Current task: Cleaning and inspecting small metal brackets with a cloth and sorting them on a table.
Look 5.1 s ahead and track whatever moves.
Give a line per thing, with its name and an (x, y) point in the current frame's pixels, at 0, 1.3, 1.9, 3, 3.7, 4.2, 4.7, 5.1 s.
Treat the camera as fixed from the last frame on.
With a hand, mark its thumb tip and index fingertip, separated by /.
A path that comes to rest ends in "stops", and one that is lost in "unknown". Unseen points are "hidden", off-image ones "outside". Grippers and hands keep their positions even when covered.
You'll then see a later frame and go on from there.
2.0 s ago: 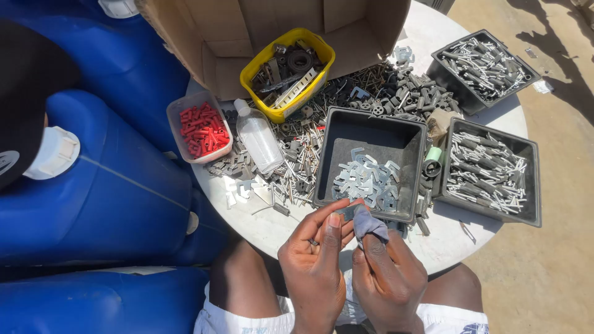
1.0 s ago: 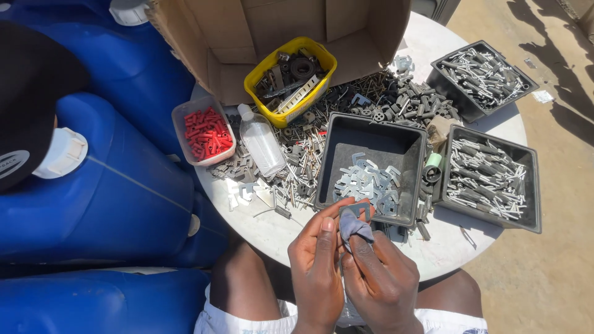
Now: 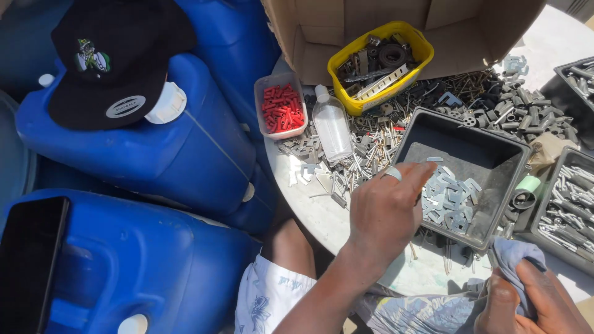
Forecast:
blue-grey cloth: (516, 260) (490, 255) (442, 236) (424, 245) (433, 240) (440, 236) (446, 240) (476, 255)
small notched metal bracket: hidden (321, 158) (451, 212) (443, 220) (443, 219) (436, 215) (426, 217) (430, 222)
left hand: (402, 190)/(433, 166) (317, 159)/(317, 159) (431, 219)/(451, 210) (413, 221)/(445, 211) (420, 220)/(442, 215) (417, 224)/(432, 210) (410, 218)/(428, 210) (412, 215)/(431, 216)
right hand: (504, 273)/(504, 253) (483, 269)/(486, 241) (431, 254)/(429, 247) (425, 255)/(414, 264) (428, 258)/(422, 255) (434, 254)/(426, 251) (438, 260)/(434, 250) (464, 268)/(452, 269)

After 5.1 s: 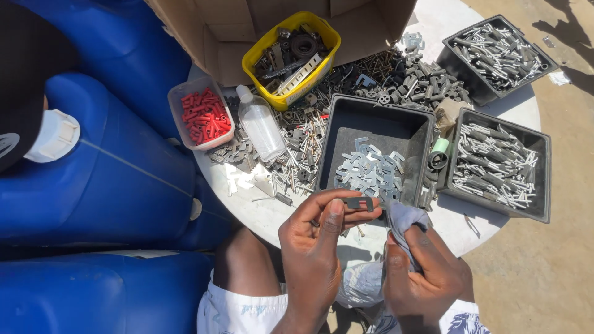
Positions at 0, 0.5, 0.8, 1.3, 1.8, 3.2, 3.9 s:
blue-grey cloth: (405, 223) (374, 225) (366, 223) (393, 221) (374, 219) (374, 217) (378, 219)
small notched metal bracket: (358, 203) (356, 215) (358, 204) (357, 208) (372, 201) (359, 202) (360, 206)
left hand: (340, 201)/(359, 197) (344, 212)/(372, 180) (341, 208)/(377, 190) (344, 199)/(364, 200) (354, 210)/(380, 189) (346, 206)/(373, 188) (346, 209)/(371, 193)
right hand: (396, 238)/(389, 240) (365, 247)/(364, 234) (359, 239)/(357, 235) (389, 236)/(378, 230) (374, 235)/(366, 224) (370, 234)/(366, 229) (372, 239)/(370, 230)

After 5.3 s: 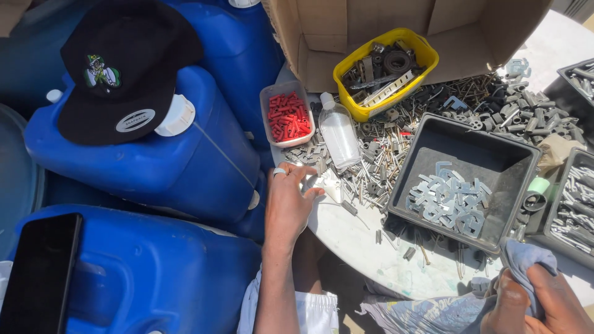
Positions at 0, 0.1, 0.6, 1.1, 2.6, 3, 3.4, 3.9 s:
blue-grey cloth: (525, 262) (527, 263) (526, 265) (521, 267) (460, 254) (469, 252) (468, 242) (475, 252)
small notched metal bracket: hidden hidden hidden (314, 183) (467, 232) (463, 229) (455, 230) (457, 228)
left hand: (323, 189)/(315, 171) (322, 188)/(312, 177) (316, 184)/(312, 180) (320, 186)/(309, 178) (448, 246)/(460, 227) (444, 241)/(455, 226) (445, 241)/(456, 224) (446, 236)/(459, 220)
right hand: (515, 272)/(518, 269) (512, 280)/(532, 261) (517, 282)/(511, 273) (512, 281)/(525, 266) (459, 269)/(451, 268) (460, 269)/(451, 270) (465, 262)/(458, 259) (464, 272)/(460, 267)

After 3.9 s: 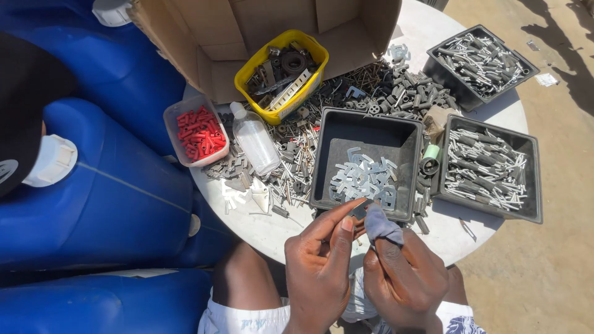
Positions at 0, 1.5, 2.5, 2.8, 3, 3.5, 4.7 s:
blue-grey cloth: (381, 226) (362, 227) (397, 233) (354, 236) (353, 234) (357, 236) (362, 233)
small notched metal bracket: (360, 210) (365, 205) (357, 212) (355, 214) (351, 210) (345, 213) (359, 214)
left hand: (350, 220)/(362, 201) (345, 215)/(364, 198) (371, 231)/(377, 228) (333, 206)/(350, 204) (333, 213)/(347, 204) (327, 217)/(343, 209) (334, 225)/(363, 209)
right hand: (374, 248)/(374, 243) (364, 244)/(355, 236) (380, 238)/(396, 235) (354, 251)/(353, 252) (352, 247)/(348, 244) (356, 252)/(353, 255) (355, 258)/(356, 250)

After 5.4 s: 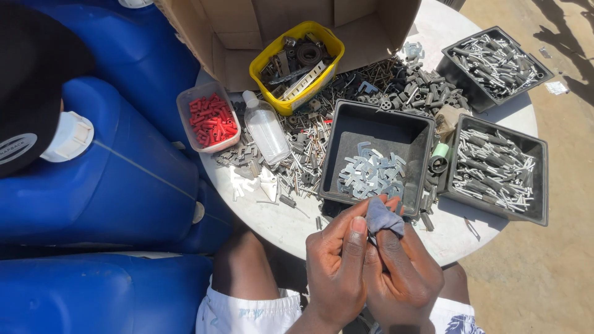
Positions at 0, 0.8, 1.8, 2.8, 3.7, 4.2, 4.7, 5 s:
blue-grey cloth: (383, 218) (375, 223) (453, 213) (443, 211) (443, 211) (440, 208) (437, 209) (433, 211)
small notched metal bracket: (388, 202) (359, 201) hidden hidden hidden hidden hidden hidden
left hand: (362, 221)/(385, 198) (344, 204)/(360, 190) (312, 171)/(314, 158) (247, 198)/(231, 177) (234, 182)/(234, 178) (242, 180)/(234, 173) (232, 165)/(223, 151) (227, 163)/(225, 147)
right hand: (374, 237)/(372, 238) (379, 239)/(368, 231) (441, 226)/(443, 225) (431, 228)/(436, 205) (434, 227)/(441, 214) (429, 225)/(439, 213) (427, 230)/(440, 210) (422, 229)/(431, 208)

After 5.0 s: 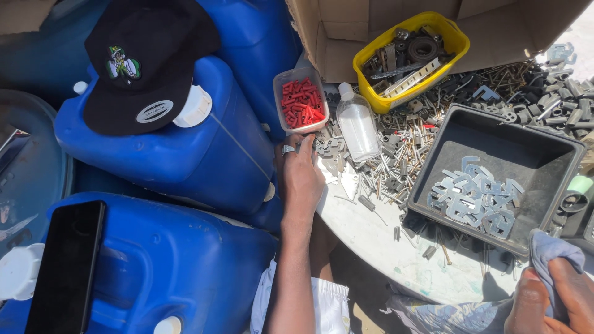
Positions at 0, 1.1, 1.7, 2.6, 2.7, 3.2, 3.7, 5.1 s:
blue-grey cloth: (555, 254) (551, 252) (553, 254) (572, 257) (571, 259) (572, 260) (566, 256) (478, 248)
handful of metal brackets: (328, 148) (328, 149) (331, 151) (333, 157) (347, 170) (346, 183) (352, 192) (352, 192)
left hand: (312, 152)/(313, 136) (318, 157)/(326, 136) (326, 158)/(336, 142) (331, 161)/(337, 146) (344, 181)/(356, 161) (345, 190)/(349, 175) (342, 169)/(352, 160) (476, 225)/(487, 207)
right hand: (533, 272)/(550, 249) (532, 267)/(541, 242) (536, 274)/(560, 258) (558, 281)/(555, 255) (560, 277)/(550, 284) (555, 275)/(556, 269) (549, 272)/(553, 263) (465, 262)/(466, 256)

